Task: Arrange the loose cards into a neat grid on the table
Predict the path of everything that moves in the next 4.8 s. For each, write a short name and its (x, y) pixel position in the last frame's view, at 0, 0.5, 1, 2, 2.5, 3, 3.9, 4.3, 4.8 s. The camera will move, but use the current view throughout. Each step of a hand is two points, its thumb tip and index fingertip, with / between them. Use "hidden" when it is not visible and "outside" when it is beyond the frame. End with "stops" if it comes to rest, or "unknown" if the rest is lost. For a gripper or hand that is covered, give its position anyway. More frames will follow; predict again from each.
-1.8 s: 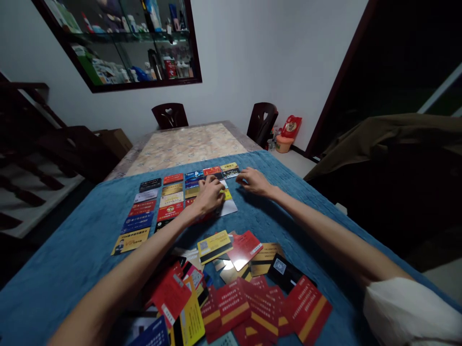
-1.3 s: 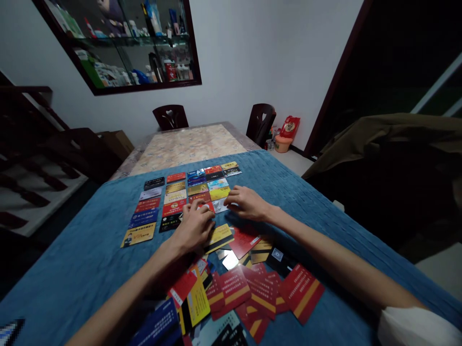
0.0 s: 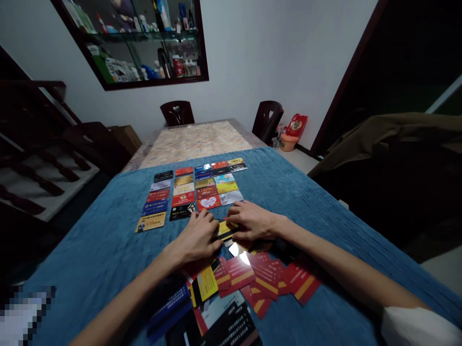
yellow card with black stripe: (224, 231) (224, 228) (222, 222) (221, 215) (220, 214) (219, 214) (223, 215) stops
left hand: (221, 240)/(217, 237) (219, 232)/(219, 237) (211, 223)/(212, 232) (206, 220)/(215, 220) (204, 218)/(213, 219) (204, 218)/(212, 219) (208, 217)/(215, 214) (212, 220)/(217, 211) (214, 223)/(219, 206)
right hand: (233, 238)/(230, 228) (234, 228)/(229, 227) (236, 222)/(223, 218) (234, 219)/(219, 208) (232, 216)/(222, 205) (231, 214)/(222, 205) (233, 213)/(225, 205) (234, 214)/(228, 206) (238, 216)/(229, 206)

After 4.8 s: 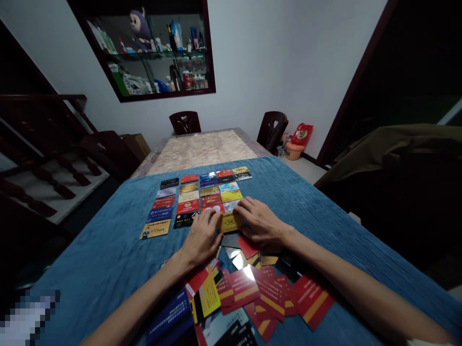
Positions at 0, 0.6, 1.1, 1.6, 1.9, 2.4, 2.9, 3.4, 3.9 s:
yellow card with black stripe: (230, 223) (232, 221) (243, 198) (248, 184) stops
left hand: (219, 233)/(224, 215) (222, 232)/(225, 214) (233, 208)/(235, 200) (241, 192)/(241, 188) (243, 189)/(242, 185) stops
right hand: (243, 227)/(234, 216) (245, 224)/(235, 211) (254, 204)/(245, 192) (256, 191)/(251, 182) (256, 188)/(251, 180) (255, 187)/(250, 180) stops

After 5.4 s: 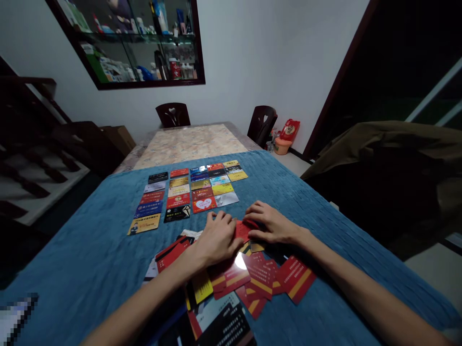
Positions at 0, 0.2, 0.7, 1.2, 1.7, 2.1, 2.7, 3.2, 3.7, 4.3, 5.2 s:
glossy red card with round emblem: (243, 232) (242, 232) (243, 232) (241, 229) (241, 222) (239, 220) (239, 218) (236, 215) (235, 215) (228, 214) (180, 204)
left hand: (244, 238)/(237, 231) (246, 242)/(235, 233) (243, 245)/(235, 235) (237, 237)/(232, 240) (230, 224)/(231, 233) (226, 223)/(232, 226) (225, 221)/(235, 218) (219, 220)/(233, 214) (219, 219)/(231, 214) (217, 218)/(224, 207) (176, 212)/(182, 200)
right hand: (247, 235)/(243, 225) (249, 240)/(243, 226) (250, 240)/(245, 228) (250, 234)/(247, 229) (251, 222)/(244, 218) (252, 220)/(243, 214) (249, 222)/(241, 210) (248, 219)/(241, 208) (249, 218)/(241, 207) (239, 218)/(233, 204) (197, 208)/(191, 195)

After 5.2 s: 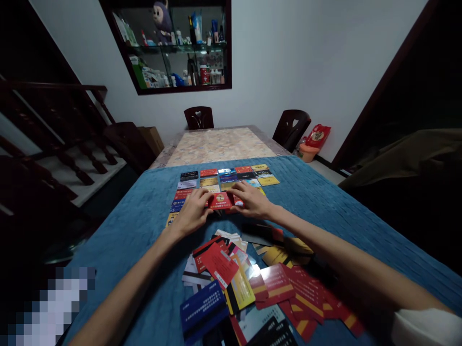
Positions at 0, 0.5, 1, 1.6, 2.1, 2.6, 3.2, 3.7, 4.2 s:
glossy red card with round emblem: (221, 201) (209, 198) stops
left hand: (210, 209)/(216, 198) (201, 205)/(205, 200) (201, 206)/(205, 202) (202, 205)/(205, 203) (203, 204)/(205, 204) (206, 201)/(208, 203) (223, 216)/(228, 220) (252, 238)/(251, 233) (251, 246)/(251, 237)
right hand: (230, 208)/(225, 193) (218, 204)/(217, 196) (217, 206)/(217, 199) (217, 204)/(219, 200) (218, 203)/(219, 201) (228, 200)/(226, 198) (261, 219)/(260, 219) (265, 240)/(262, 228) (264, 249)/(262, 235)

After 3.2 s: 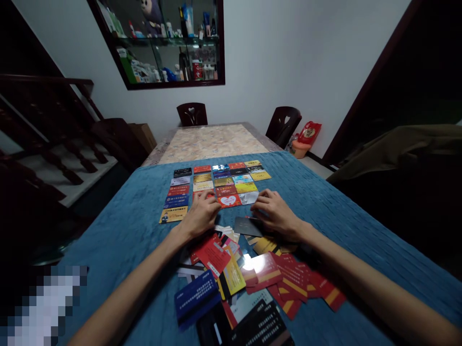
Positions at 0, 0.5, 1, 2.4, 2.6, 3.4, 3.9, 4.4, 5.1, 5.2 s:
black card with gray back: (248, 226) (249, 226) (248, 226) (251, 218) (251, 216) (247, 211) (243, 209) (238, 210) stops
left hand: (216, 210)/(221, 214) (244, 230)/(243, 226) (243, 238)/(243, 230) (237, 217)/(243, 221) (237, 217)/(243, 221) (233, 218)/(239, 222) (236, 216)/(242, 211) (230, 213)/(235, 213) (226, 213)/(234, 204) (226, 213)/(233, 204)
right hand: (252, 212)/(251, 212) (256, 231)/(253, 221) (255, 240)/(253, 227) (261, 219)/(256, 218) (260, 220)/(258, 221) (258, 209)/(254, 210) (247, 208)/(239, 203) (241, 210)/(233, 206) (250, 206)/(245, 203) (250, 205)/(245, 203)

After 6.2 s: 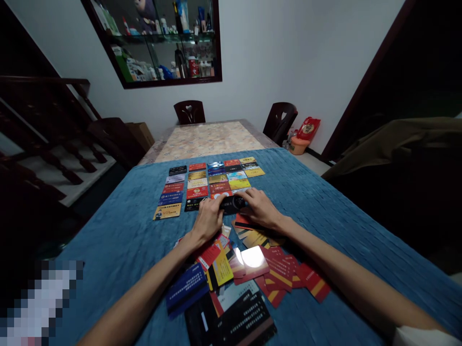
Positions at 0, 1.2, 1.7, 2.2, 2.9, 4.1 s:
black card with gray back: (233, 204) (259, 185) (260, 177) stops
left hand: (220, 210)/(227, 196) (251, 196)/(251, 184) (254, 184)/(252, 178) (254, 184)/(252, 180) (256, 184)/(253, 183) (247, 183)/(249, 186)
right hand: (243, 209)/(234, 195) (265, 192)/(259, 179) (265, 182)/(260, 174) (265, 183)/(261, 177) stops

